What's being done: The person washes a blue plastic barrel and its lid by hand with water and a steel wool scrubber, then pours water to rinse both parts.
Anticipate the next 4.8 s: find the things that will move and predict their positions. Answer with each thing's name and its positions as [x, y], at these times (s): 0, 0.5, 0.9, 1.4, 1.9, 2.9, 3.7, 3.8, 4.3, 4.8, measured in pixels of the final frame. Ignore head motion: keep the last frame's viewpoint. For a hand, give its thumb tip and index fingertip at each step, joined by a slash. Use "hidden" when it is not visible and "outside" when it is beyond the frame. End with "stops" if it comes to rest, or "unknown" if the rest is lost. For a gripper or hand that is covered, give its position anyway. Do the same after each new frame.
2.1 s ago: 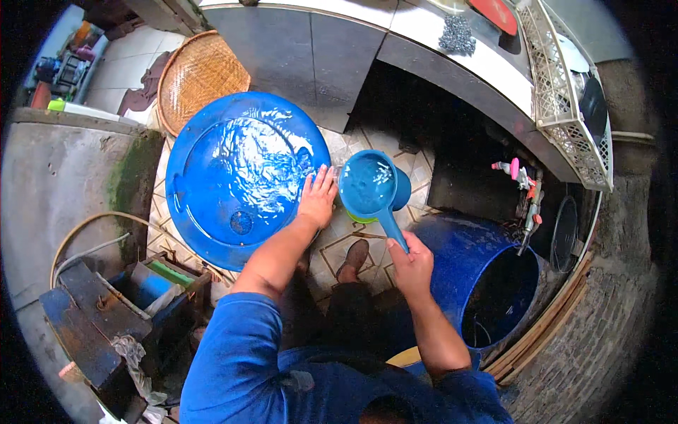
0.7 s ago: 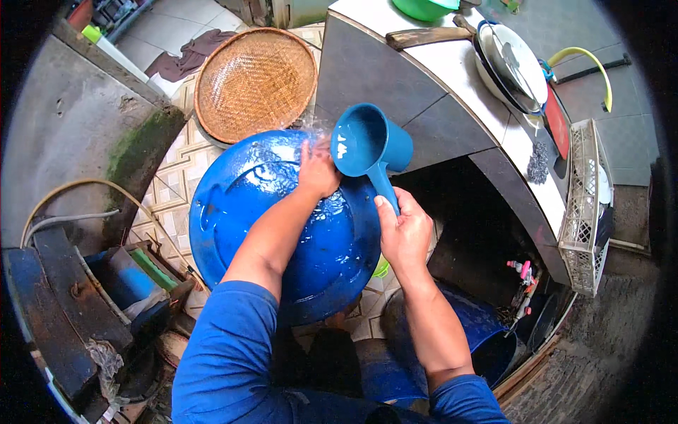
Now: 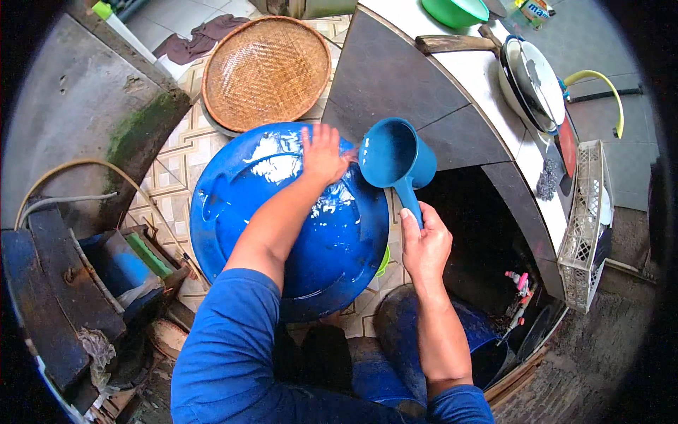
large blue plastic barrel: [289, 220] [289, 221] [285, 224] [282, 227] [277, 230] [281, 224] [247, 203] [250, 198] [273, 195] [281, 202]
teal plastic water dipper: [395, 156] [379, 147] [304, 147] [203, 171] [189, 159] [406, 261] [414, 245] [437, 274] [473, 373] [474, 361]
left hand: [347, 155]/[339, 133] [352, 158]/[348, 129] [280, 159]/[260, 133] [211, 196]/[187, 183] [218, 183]/[193, 166] [215, 203]/[199, 180] [201, 274]/[189, 286] [211, 272]/[199, 286] [279, 277]/[253, 289] [332, 292]/[330, 265]
right hand: [406, 212]/[412, 205] [394, 203]/[401, 196] [333, 208]/[339, 196] [239, 225]/[244, 208] [230, 227]/[228, 211] [367, 279]/[372, 282] [380, 305]/[387, 299] [400, 327]/[407, 320] [449, 382]/[454, 384] [462, 386]/[460, 382]

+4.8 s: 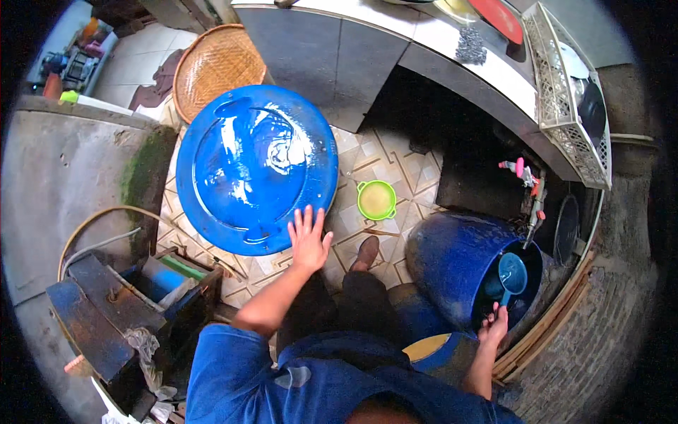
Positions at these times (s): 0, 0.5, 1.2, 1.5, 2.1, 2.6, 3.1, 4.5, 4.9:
teal plastic water dipper: [509, 276] [476, 253] [379, 144] [375, 135] [361, 127] [297, 121] [335, 163] [530, 80] [524, 62]
left hand: [329, 234]/[318, 210] [343, 168]/[336, 143] [341, 176]/[339, 147] [344, 183]/[340, 157] [344, 158]/[340, 133] [276, 121]/[263, 104] [227, 226]/[203, 229] [248, 215]/[221, 204] [241, 215]/[214, 208]
right hand: [503, 306]/[501, 303] [487, 312]/[487, 303] [396, 202]/[400, 191] [390, 194]/[395, 182] [376, 194]/[382, 180] [340, 194]/[340, 180] [371, 220]/[374, 208] [547, 114]/[532, 113] [550, 148]/[521, 124]

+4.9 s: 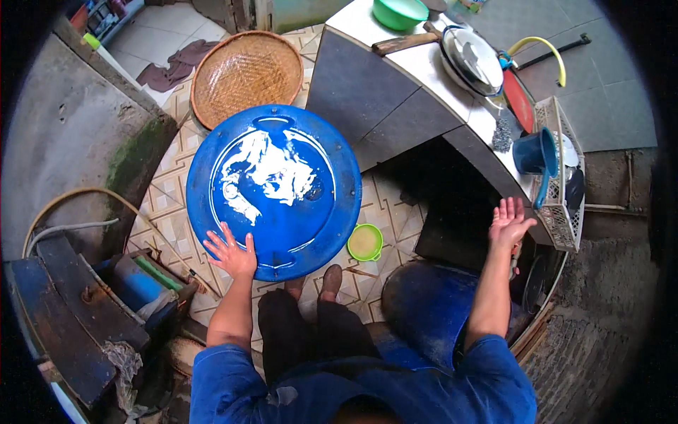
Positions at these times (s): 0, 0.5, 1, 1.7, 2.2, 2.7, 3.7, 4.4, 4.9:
large blue plastic barrel: [273, 192] [275, 191] [269, 192] [268, 191] [275, 194] [269, 197] [188, 200] [212, 207] [215, 203]
left hand: [249, 236]/[221, 222] [251, 237]/[223, 223] [260, 241]/[227, 228] [263, 240]/[231, 225] [263, 238]/[233, 224] [258, 245]/[226, 231] [207, 258]/[179, 234] [186, 261]/[146, 229] [173, 259]/[137, 232]
right hand: [537, 221]/[517, 198] [292, 264]/[284, 237] [304, 126]/[330, 113] [290, 127]/[297, 105] [369, 158]/[362, 169] [362, 165]/[361, 170] [197, 238]/[227, 199] [309, 218]/[324, 223] [311, 209]/[296, 216]

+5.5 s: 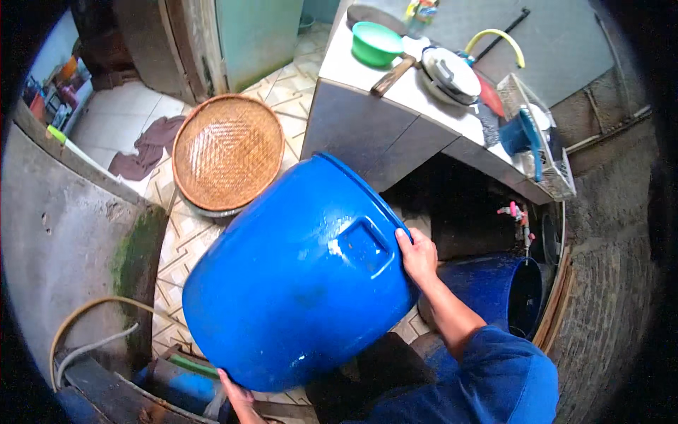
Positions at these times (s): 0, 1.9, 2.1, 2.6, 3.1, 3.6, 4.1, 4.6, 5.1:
large blue plastic barrel: [302, 276] [572, 348] [590, 349] [595, 376] [581, 393] [578, 370] [578, 327] [551, 301] [547, 300]
left hand: [214, 370]/[224, 360] [409, 419]/[421, 375] [455, 390]/[463, 368] [508, 363]/[495, 389] [526, 370]/[507, 388] [532, 352]/[517, 371] [541, 319]/[532, 331] [547, 304]/[537, 296] [539, 320]/[537, 304]

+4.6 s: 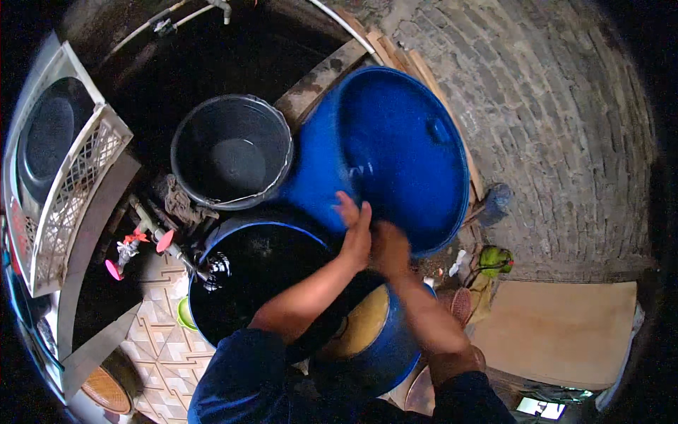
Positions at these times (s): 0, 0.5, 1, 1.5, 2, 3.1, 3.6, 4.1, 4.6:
large blue plastic barrel: [376, 164] [373, 161] [372, 164] [371, 177] [371, 177] [371, 177] [371, 177] hidden hidden
short thin wooden stick: [225, 315] [225, 315] [225, 315] [225, 315] [225, 315] [225, 315] [225, 315] [223, 313] [217, 351]
left hand: [356, 205]/[334, 195] [365, 241]/[342, 212] [339, 295]/[333, 265] [306, 379]/[298, 359] [303, 413]/[294, 394] [219, 423]/[209, 413] outside outside outside/[222, 419]
right hand: [372, 228]/[379, 219] [360, 226]/[371, 219] [363, 226]/[381, 204] [378, 361]/[392, 352] [374, 367]/[388, 360] [257, 375]/[262, 362] [239, 349]/[243, 342] [234, 314]/[231, 309] [228, 350]/[228, 348]

